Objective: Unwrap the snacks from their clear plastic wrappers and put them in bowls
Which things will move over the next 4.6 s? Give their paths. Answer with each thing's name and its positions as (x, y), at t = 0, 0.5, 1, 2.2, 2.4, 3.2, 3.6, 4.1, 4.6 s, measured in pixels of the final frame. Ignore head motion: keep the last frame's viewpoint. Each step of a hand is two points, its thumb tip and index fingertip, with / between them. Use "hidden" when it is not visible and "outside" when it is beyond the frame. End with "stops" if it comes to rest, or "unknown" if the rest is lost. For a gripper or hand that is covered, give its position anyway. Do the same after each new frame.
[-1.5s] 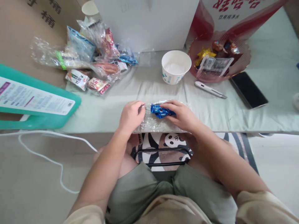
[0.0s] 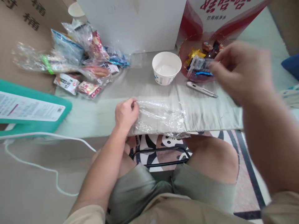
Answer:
clear plastic wrapper: (159, 118) (161, 117) (162, 107) (152, 103) (150, 103) (155, 101) (162, 99) (162, 100) (167, 98)
left hand: (135, 104)/(137, 105) (138, 109)/(139, 105) (135, 94)/(128, 98) (134, 96)/(129, 92) (133, 102)/(126, 96) (136, 113)/(135, 118) (141, 123)/(139, 114) (134, 99)/(133, 109) (139, 98)/(137, 106)
right hand: (201, 69)/(205, 70) (182, 101)/(182, 97) (187, 96)/(191, 99) (185, 114)/(185, 107) (168, 126)/(165, 121) (177, 139)/(170, 121) (189, 109)/(189, 112) (186, 104)/(185, 108) (201, 96)/(199, 103)

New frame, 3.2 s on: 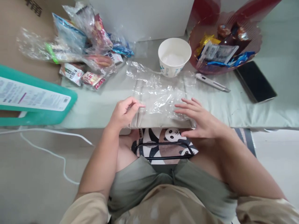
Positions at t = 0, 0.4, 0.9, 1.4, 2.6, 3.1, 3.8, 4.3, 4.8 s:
clear plastic wrapper: (159, 92) (167, 91) (166, 92) (172, 89) (159, 94) (158, 105) (165, 116) (167, 102) (167, 113)
left hand: (139, 104)/(138, 110) (144, 116)/(142, 106) (137, 90)/(135, 100) (142, 89)/(140, 97) (130, 89)/(130, 95) (137, 86)/(131, 90) (156, 102)/(150, 95) (167, 107)/(166, 105) (156, 100)/(159, 100)
right hand: (181, 133)/(175, 115) (196, 102)/(196, 106) (193, 96)/(192, 102) (212, 88)/(208, 96) (187, 93)/(187, 92) (185, 114)/(191, 92) (167, 96)/(172, 85) (168, 98)/(171, 95) (173, 97)/(173, 100)

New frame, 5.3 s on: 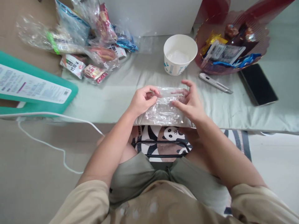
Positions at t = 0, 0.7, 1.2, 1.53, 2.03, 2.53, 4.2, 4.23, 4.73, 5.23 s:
clear plastic wrapper: (166, 106) (172, 102) (168, 99) (173, 89) (144, 88) (189, 32) (178, 52) stops
red and cream snack packet: (95, 73) (95, 73) (95, 73) (95, 73) (95, 73) (95, 73) (150, 93) (156, 95) (171, 89) (165, 87)
clear plastic wrapper: (95, 75) (95, 75) (95, 75) (95, 75) (95, 75) (95, 75) (148, 94) (154, 96) (172, 89) (165, 87)
white utility knife: (215, 83) (215, 83) (215, 83) (215, 83) (215, 83) (215, 83) (215, 83) (215, 83) (213, 80) (205, 86)
left hand: (159, 97)/(158, 94) (163, 104)/(166, 91) (163, 101)/(158, 83) (160, 96)/(154, 90) (152, 88)/(146, 87) (177, 48)/(187, 41) (137, 78)/(138, 85) (146, 80)/(145, 86) (173, 89)/(168, 80) (162, 92)/(162, 79)
right hand: (171, 101)/(174, 93) (179, 95)/(179, 93) (174, 102)/(177, 92) (176, 98)/(179, 98) (177, 93)/(175, 95) (176, 90)/(173, 95) (164, 96)/(165, 89) (164, 97)/(166, 88) (200, 88)/(202, 80) (199, 86)/(201, 80)

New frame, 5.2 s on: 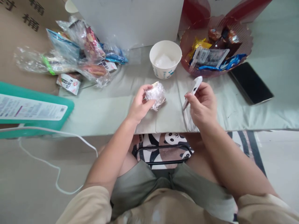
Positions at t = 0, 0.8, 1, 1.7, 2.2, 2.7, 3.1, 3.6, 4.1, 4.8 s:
red and cream snack packet: (155, 96) (154, 90) (137, 80) (155, 103) (156, 105) (155, 102) (158, 99) (155, 101) (156, 104) (155, 113)
clear plastic wrapper: (155, 96) (155, 91) (136, 80) (154, 102) (154, 105) (155, 102) (157, 99) (157, 101) (157, 116) (149, 121)
white utility knife: (192, 93) (178, 92) (183, 91) stops
left hand: (153, 100)/(152, 88) (155, 95)/(145, 84) (138, 85)/(130, 80) (153, 105)/(151, 102) (145, 96)/(144, 99) (129, 96)/(129, 96) (141, 95)/(141, 89) (140, 98)/(137, 101) (148, 119)/(147, 113) (146, 96)/(144, 97)
right hand: (187, 94)/(189, 87) (178, 96)/(181, 96) (185, 93)/(186, 93) (179, 101)/(176, 98) (163, 111)/(158, 98) (179, 104)/(178, 105) (174, 103)/(172, 97) (179, 105)/(177, 107) (170, 113)/(170, 113) (159, 115)/(149, 105)

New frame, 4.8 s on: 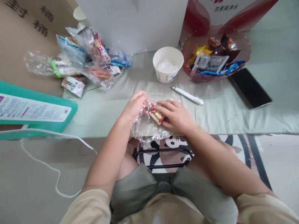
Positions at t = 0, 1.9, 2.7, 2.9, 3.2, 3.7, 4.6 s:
red and cream snack packet: (157, 115) (226, 9) (221, 29) stops
clear plastic wrapper: (152, 123) (160, 115) (156, 120) (157, 118) (158, 111) (166, 108) (166, 105)
left hand: (149, 99)/(147, 100) (147, 97)/(146, 97) (147, 111)/(146, 99) (143, 108)/(142, 98) (134, 86)/(132, 90) (138, 99)/(141, 93) (140, 96)/(136, 87)
right hand: (161, 117)/(152, 107) outside/(246, 11) (172, 102)/(173, 103) (181, 95)/(185, 92) (182, 99)/(185, 95) (194, 91)/(197, 93) (195, 94)/(197, 91)

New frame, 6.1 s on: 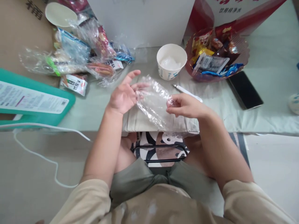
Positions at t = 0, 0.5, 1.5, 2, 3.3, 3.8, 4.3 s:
clear plastic wrapper: (156, 105) (168, 105) (165, 110) (165, 110) (168, 95) (170, 102) (175, 45)
left hand: (137, 86)/(142, 78) (168, 102)/(164, 93) (157, 99)/(156, 101) (149, 98)/(153, 103) (152, 94)/(150, 92) (171, 104)/(169, 99) (134, 84)/(133, 83)
right hand: (165, 112)/(170, 111) (171, 104)/(178, 105) (174, 104)/(178, 106) (171, 105)/(179, 85) (174, 103)/(179, 94) (173, 105)/(178, 96) (174, 58)/(173, 53)

